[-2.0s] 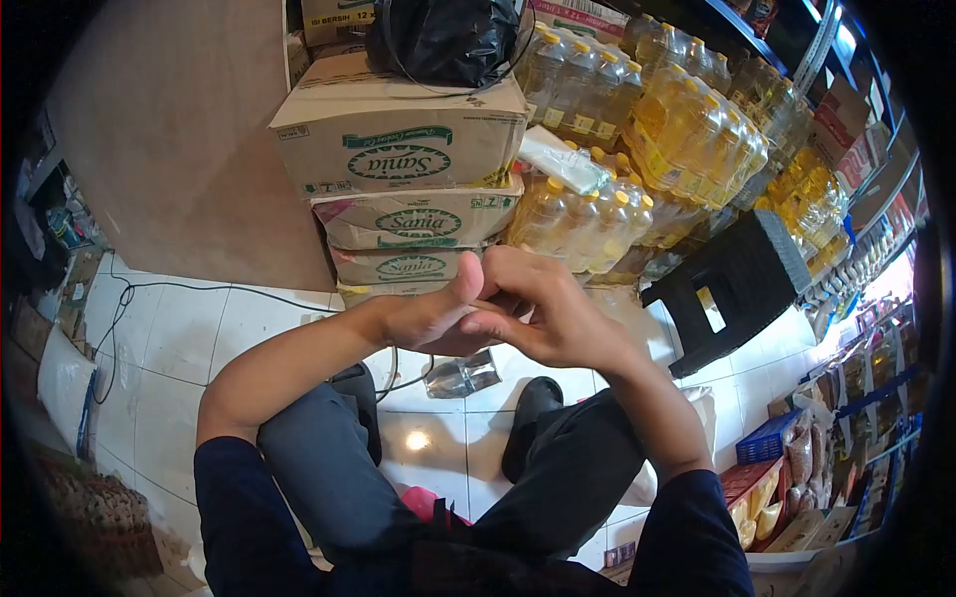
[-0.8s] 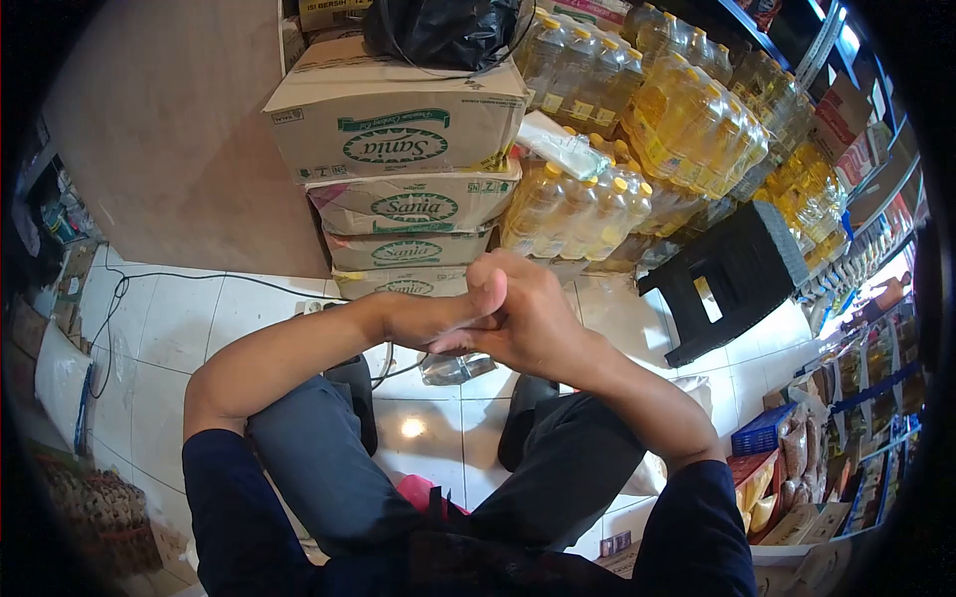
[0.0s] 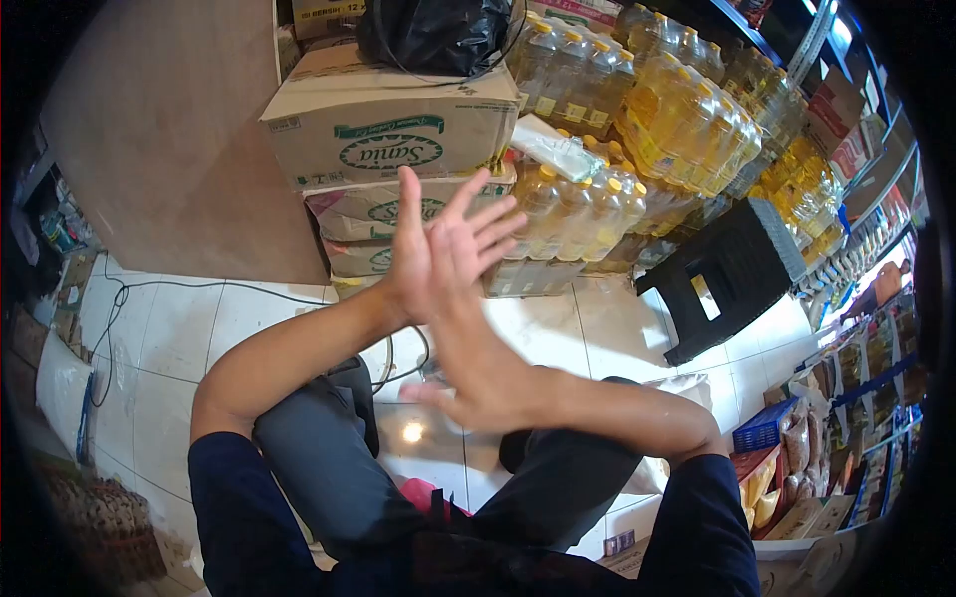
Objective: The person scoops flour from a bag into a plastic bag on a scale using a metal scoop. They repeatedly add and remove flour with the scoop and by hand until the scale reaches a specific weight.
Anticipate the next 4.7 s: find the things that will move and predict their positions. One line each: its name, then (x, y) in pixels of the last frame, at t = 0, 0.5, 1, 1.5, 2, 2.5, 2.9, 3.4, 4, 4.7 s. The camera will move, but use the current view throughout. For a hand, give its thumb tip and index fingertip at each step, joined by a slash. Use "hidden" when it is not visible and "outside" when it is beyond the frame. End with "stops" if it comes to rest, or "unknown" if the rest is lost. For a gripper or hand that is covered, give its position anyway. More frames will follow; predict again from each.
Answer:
left hand: (391, 167)/(492, 176) (361, 147)/(496, 155) (352, 143)/(481, 144) (238, 164)/(487, 100) (279, 182)/(503, 157) (432, 203)/(560, 211) (424, 217)/(558, 215) (412, 201)/(570, 219) (415, 245)/(579, 237) unknown
right hand: (400, 389)/(414, 265) (523, 200)/(537, 162) (512, 223)/(543, 152) (556, 233)/(536, 209) (499, 312)/(513, 269) (480, 349)/(508, 341) (473, 351)/(514, 346) (490, 345)/(513, 334) (473, 371)/(500, 346) (469, 337)/(500, 315)

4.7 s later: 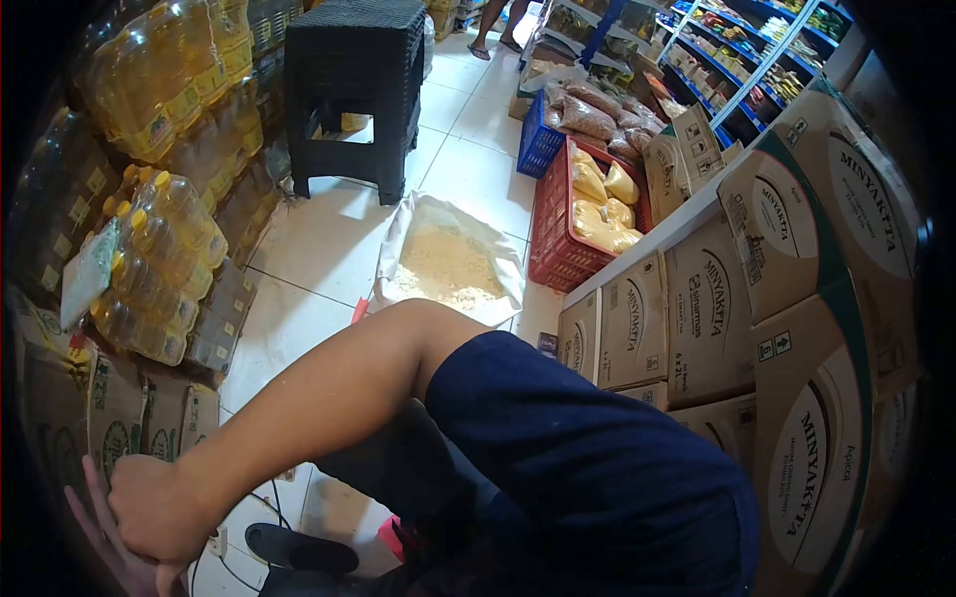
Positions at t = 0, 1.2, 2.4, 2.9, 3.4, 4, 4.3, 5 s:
right hand: (183, 591)/(170, 532) (95, 465)/(82, 442) (50, 358)/(49, 419) (55, 422)/(81, 478) (66, 468)/(120, 534) (65, 479)/(119, 544) unknown

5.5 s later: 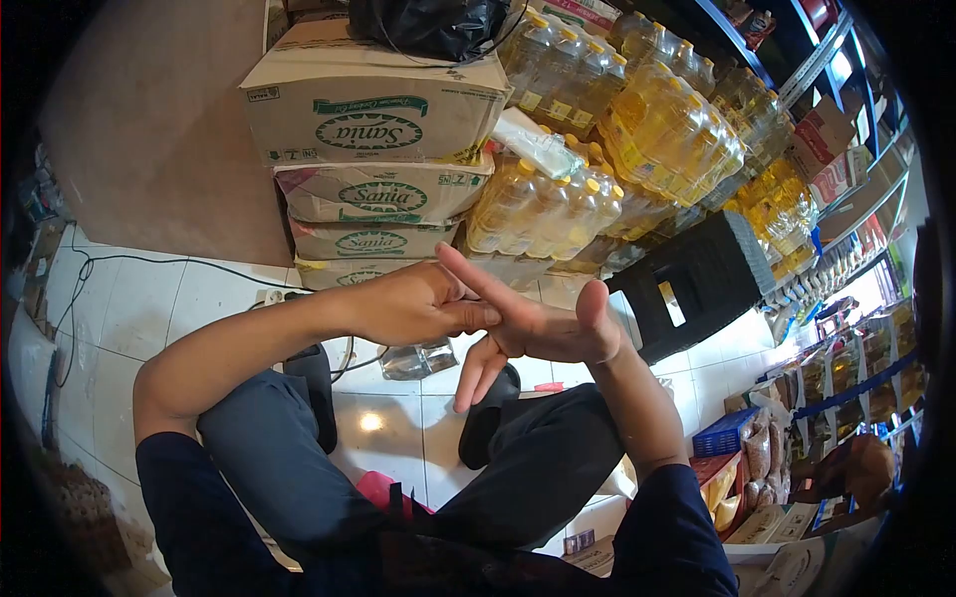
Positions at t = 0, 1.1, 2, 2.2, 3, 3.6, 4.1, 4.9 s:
left hand: (492, 315)/(478, 331) (493, 338)/(472, 368) (437, 247)/(489, 215) (527, 319)/(584, 289) (442, 299)/(485, 273) (433, 214)/(446, 201) (394, 137)/(392, 141) (492, 229)/(523, 203)
right hand: (619, 275)/(449, 260) (558, 463)/(431, 359) (514, 239)/(497, 236) (538, 210)/(479, 203) (491, 210)/(417, 214) (452, 264)/(451, 267) (403, 320)/(398, 296) (439, 332)/(435, 317)

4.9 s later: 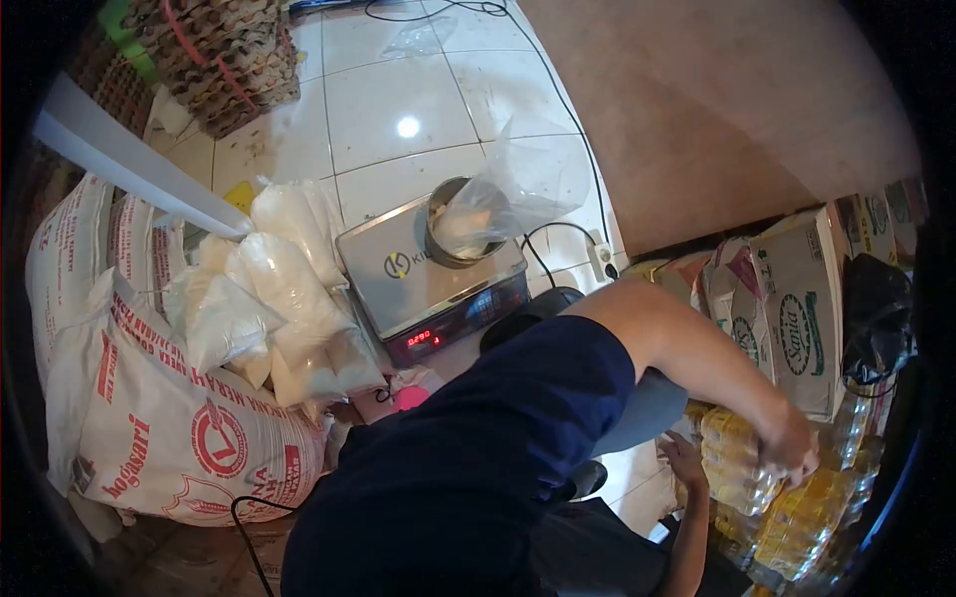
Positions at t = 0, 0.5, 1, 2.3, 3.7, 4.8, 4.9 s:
metal scoop: (613, 417) (613, 417) (613, 417) (605, 411) (711, 548) (572, 581) (574, 583)
left hand: (775, 480)/(789, 488) (706, 222)/(727, 190) (552, 195)/(559, 187) (743, 406)/(745, 402) (677, 447)/(679, 431) (691, 449)/(697, 434) (692, 448)/(698, 433)
right hand: (664, 445)/(666, 431) (668, 417)/(675, 407) (630, 418)/(637, 403) (605, 420)/(606, 417) (700, 552)/(703, 550) (578, 581)/(569, 584) (578, 587)/(570, 590)

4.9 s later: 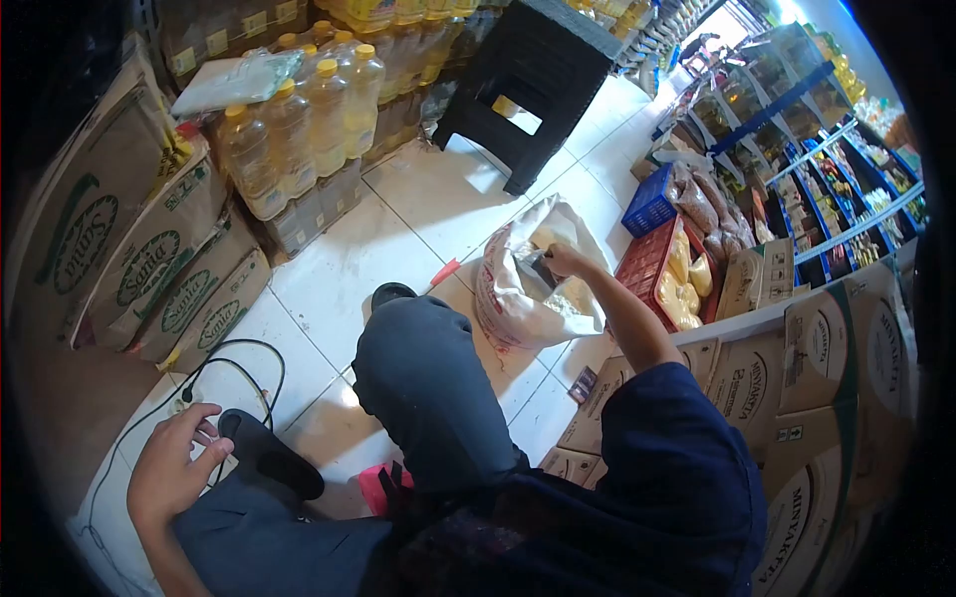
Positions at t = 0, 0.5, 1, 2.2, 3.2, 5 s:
metal scoop: (536, 270) (580, 266) (523, 148) hidden hidden hidden
right hand: (541, 259)/(549, 264) (591, 270)/(600, 268) (554, 159)/(561, 149) unknown

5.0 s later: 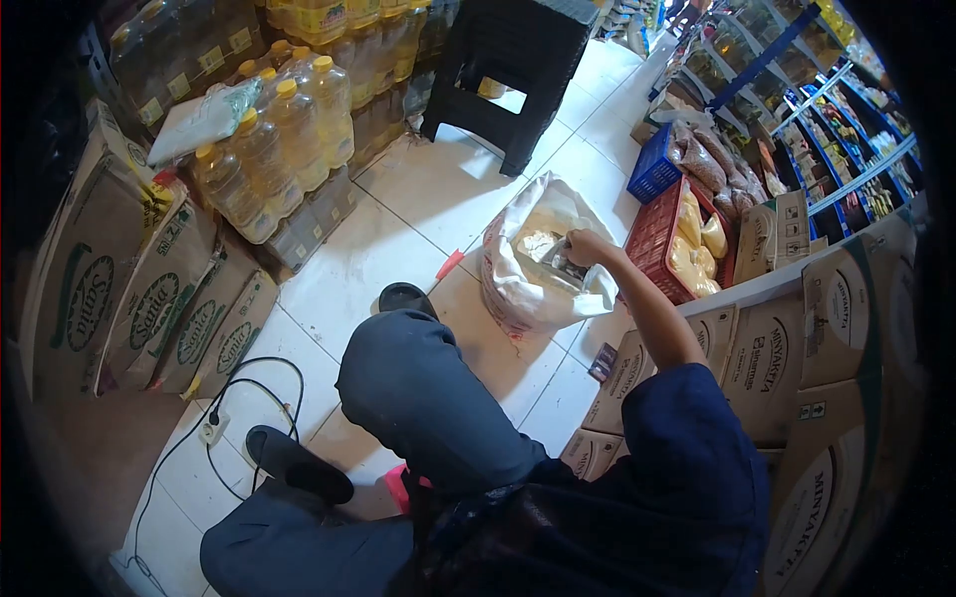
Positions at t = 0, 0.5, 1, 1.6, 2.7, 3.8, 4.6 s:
metal scoop: hidden (581, 231) (445, 134) (89, 519) outside (524, 77) (564, 251)

